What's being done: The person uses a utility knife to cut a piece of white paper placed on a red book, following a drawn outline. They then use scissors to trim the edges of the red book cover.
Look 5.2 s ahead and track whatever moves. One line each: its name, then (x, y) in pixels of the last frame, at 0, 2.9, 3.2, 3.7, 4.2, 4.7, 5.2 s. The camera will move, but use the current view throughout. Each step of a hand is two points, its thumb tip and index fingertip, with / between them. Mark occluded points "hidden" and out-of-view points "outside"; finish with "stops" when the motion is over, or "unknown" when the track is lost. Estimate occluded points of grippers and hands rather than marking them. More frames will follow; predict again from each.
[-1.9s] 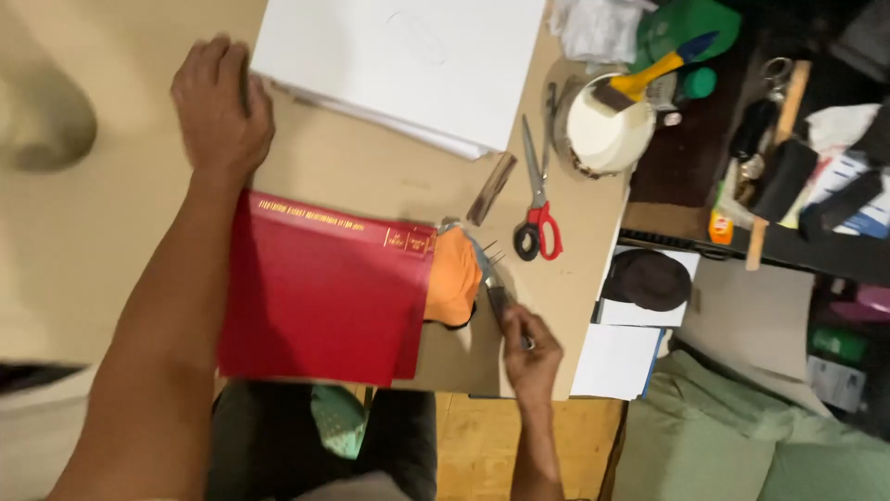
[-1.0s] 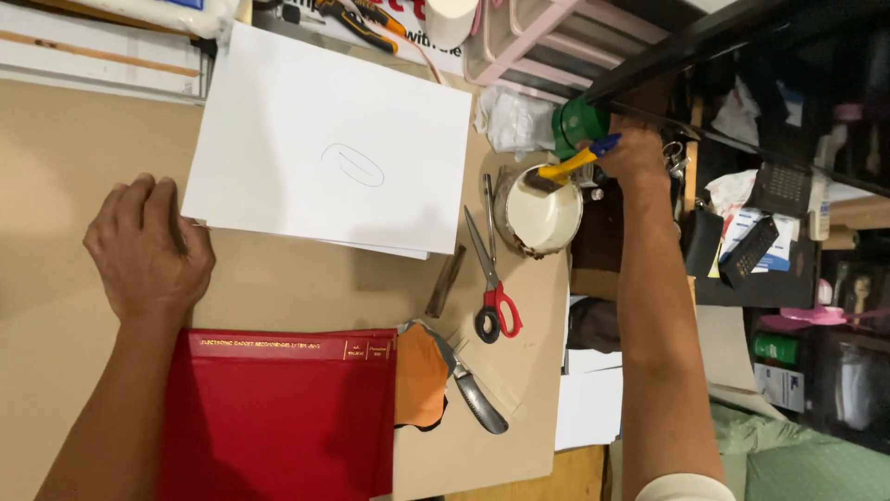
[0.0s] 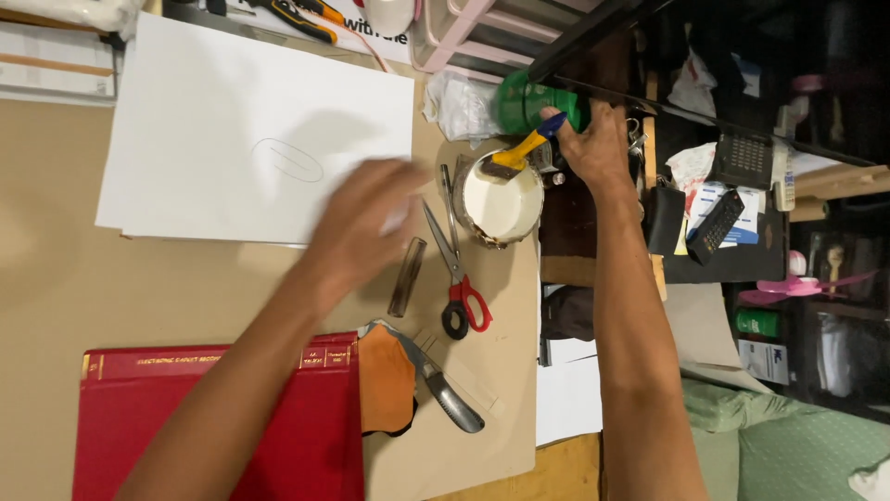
grey utility knife: (444, 392) (447, 408) (478, 480) outside outside outside outside
red hardcover book cover: (229, 424) (229, 424) (229, 424) (240, 420) (218, 426) (215, 391) (222, 410)
left hand: (413, 201)/(429, 172) (369, 500)/(364, 486) outside outside outside outside outside
right hand: (545, 113)/(581, 115) (449, 414)/(466, 403) (463, 467)/(488, 454) outside outside outside outside

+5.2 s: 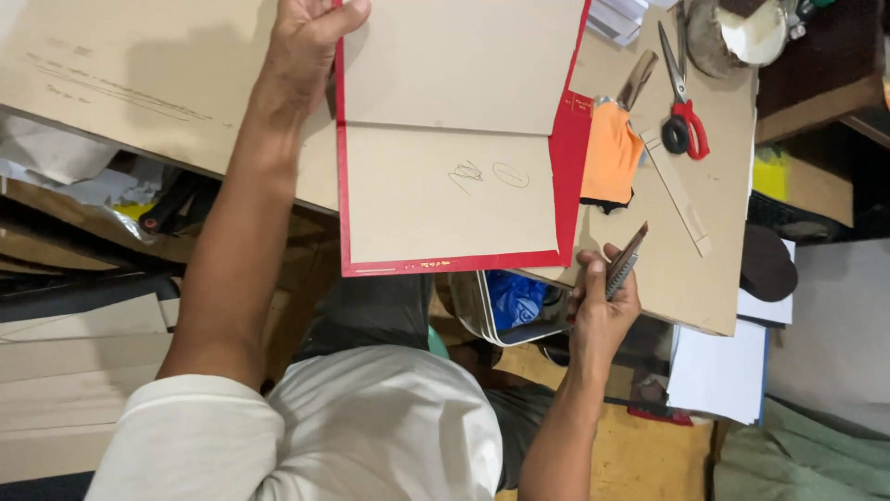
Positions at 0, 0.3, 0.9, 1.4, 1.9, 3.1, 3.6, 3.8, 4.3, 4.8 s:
grey utility knife: (624, 263) (626, 259) (585, 290) (607, 214) (703, 232) (603, 312) (543, 239) (526, 228) (511, 242) (503, 246)
red hardcover book cover: (448, 139) (442, 141) (404, 178) (386, 212) (416, 256) (412, 230) (397, 230) stops
narrow cardboard strip with marks: (676, 192) (676, 192) (676, 192) (676, 192) (664, 213) (594, 268) (494, 213) (485, 202) stops
left hand: (370, 1)/outside (354, 14)/(332, 12) (311, 73)/(295, 41) (365, 253)/(378, 246) (355, 245)/(369, 248) (382, 173)/(373, 169) (494, 163)/(517, 119) (494, 161)/(513, 126) (503, 171)/(518, 113) (502, 167)/(515, 112)
right hand: (599, 259)/(604, 249) (598, 255)/(604, 245) (546, 284)/(563, 255) (559, 201)/(605, 175) (682, 244)/(691, 233) (581, 311)/(608, 296) (531, 240)/(540, 213) (512, 236)/(533, 212) (493, 255)/(529, 228) (484, 262)/(521, 232)

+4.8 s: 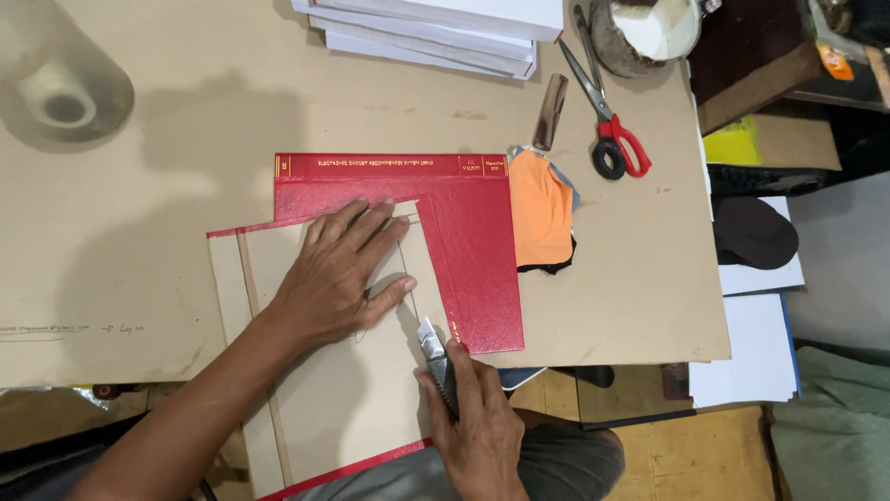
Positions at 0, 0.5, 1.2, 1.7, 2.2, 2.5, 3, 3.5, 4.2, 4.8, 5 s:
grey utility knife: (438, 363) (437, 367) (446, 366) (452, 364) (452, 364) (452, 363) (512, 347) (516, 323) (452, 253) stops
left hand: (410, 285)/(406, 225) (411, 286)/(409, 225) (418, 284)/(415, 222) (425, 280)/(421, 222) (430, 300)/(422, 219) (433, 301)/(424, 218) (428, 303)/(421, 215) (427, 313)/(418, 219) stops
right hand: (422, 385)/(453, 342) (423, 382)/(453, 346) (433, 383)/(460, 347) (438, 379)/(466, 346) (437, 378)/(466, 347) (437, 377)/(465, 346) (496, 382)/(525, 324) (513, 359)/(530, 314) (456, 292)/(468, 247) (453, 284)/(457, 243) (457, 295)/(459, 250)

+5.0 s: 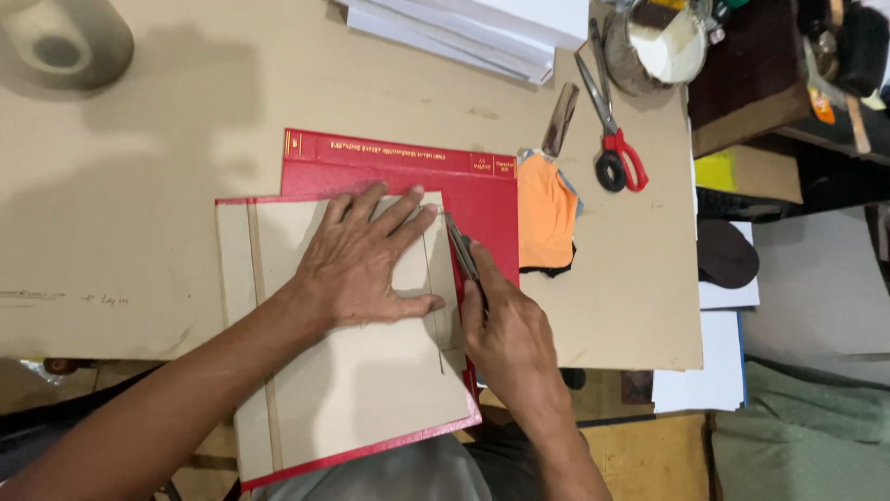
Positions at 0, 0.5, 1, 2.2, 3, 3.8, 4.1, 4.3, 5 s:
grey utility knife: (463, 253) (477, 353) (532, 365) (538, 330) (543, 311) (544, 311) (537, 337) stops
red hardcover book cover: (343, 334) (342, 331) (340, 329) (412, 350) (410, 347) (407, 343) (416, 338) stops
left hand: (435, 307)/(433, 211) (438, 307)/(433, 210) (436, 307)/(432, 208) (372, 260)/(398, 238) (395, 238)/(377, 258) (396, 231)/(397, 237) (403, 228)/(399, 251) (405, 227)/(400, 250) (405, 234)/(405, 246)
right hand: (470, 292)/(474, 247) (483, 396)/(490, 342) (501, 385)/(525, 348) (507, 341)/(506, 333) (511, 325)/(511, 318) (512, 322)/(514, 318) (513, 334)/(528, 318) (511, 335)/(526, 320) (514, 341)/(533, 331)

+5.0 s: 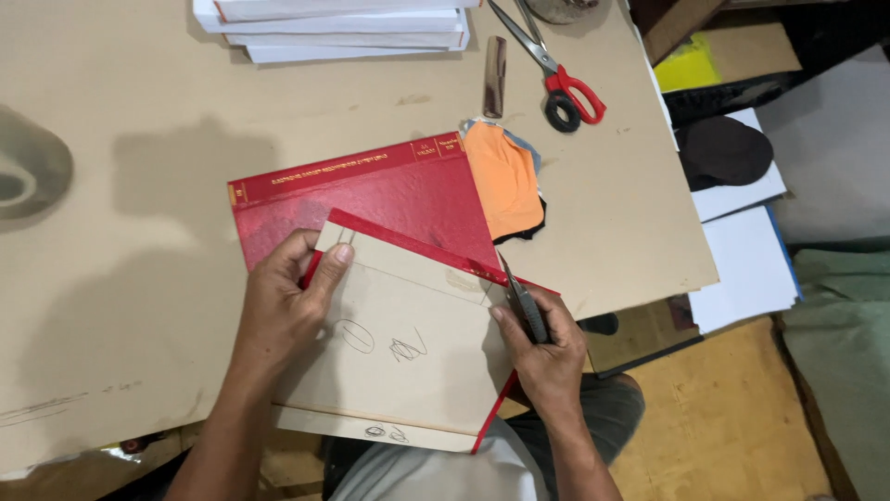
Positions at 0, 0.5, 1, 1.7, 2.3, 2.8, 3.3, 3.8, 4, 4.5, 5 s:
left hand: (345, 248)/(352, 259) (341, 254)/(348, 263) (339, 254)/(341, 268) (337, 258)/(331, 210) (339, 252)/(327, 214) (337, 254)/(327, 209) (338, 256)/(327, 207) (338, 254)/(335, 217) stops

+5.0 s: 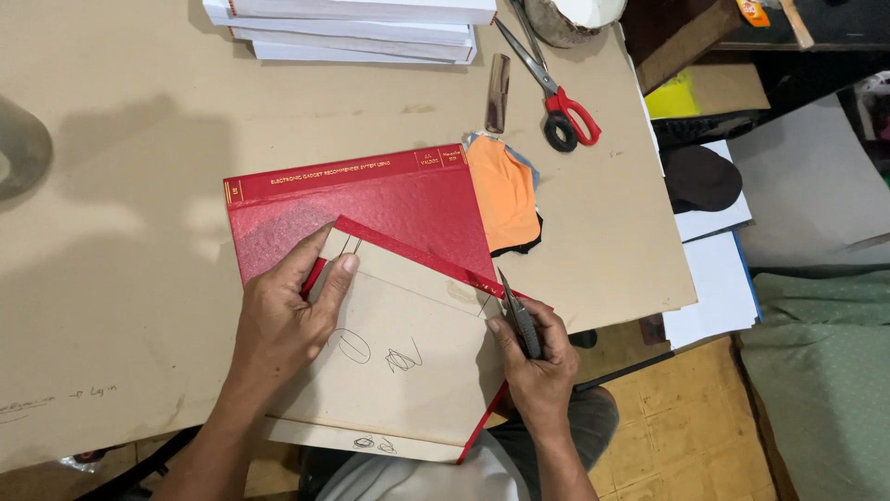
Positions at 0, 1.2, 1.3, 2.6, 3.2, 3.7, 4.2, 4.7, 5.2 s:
grey utility knife: (520, 319) (520, 317) (517, 316) (515, 321) (515, 324) (514, 324) (497, 307) stops
red hardcover book cover: (396, 351) (391, 354) (388, 353) (400, 339) (391, 348) (387, 348) (384, 337) stops
narrow cardboard strip with marks: (410, 276) (413, 277) (411, 275) (413, 267) (416, 272) (413, 268) (413, 253) stops
left hand: (352, 265)/(338, 222) (348, 261)/(338, 223) (346, 260)/(335, 226) (364, 249)/(350, 228) (361, 254)/(350, 227) (356, 251)/(347, 218) (364, 221)/(346, 198) (364, 228)/(343, 221) (361, 226)/(355, 229)
right hand: (494, 326)/(517, 303) (494, 325)/(520, 301) (493, 325)/(519, 301) (497, 326)/(519, 302) (496, 328)/(517, 304) (497, 323)/(515, 302) (484, 314)/(497, 293) stops

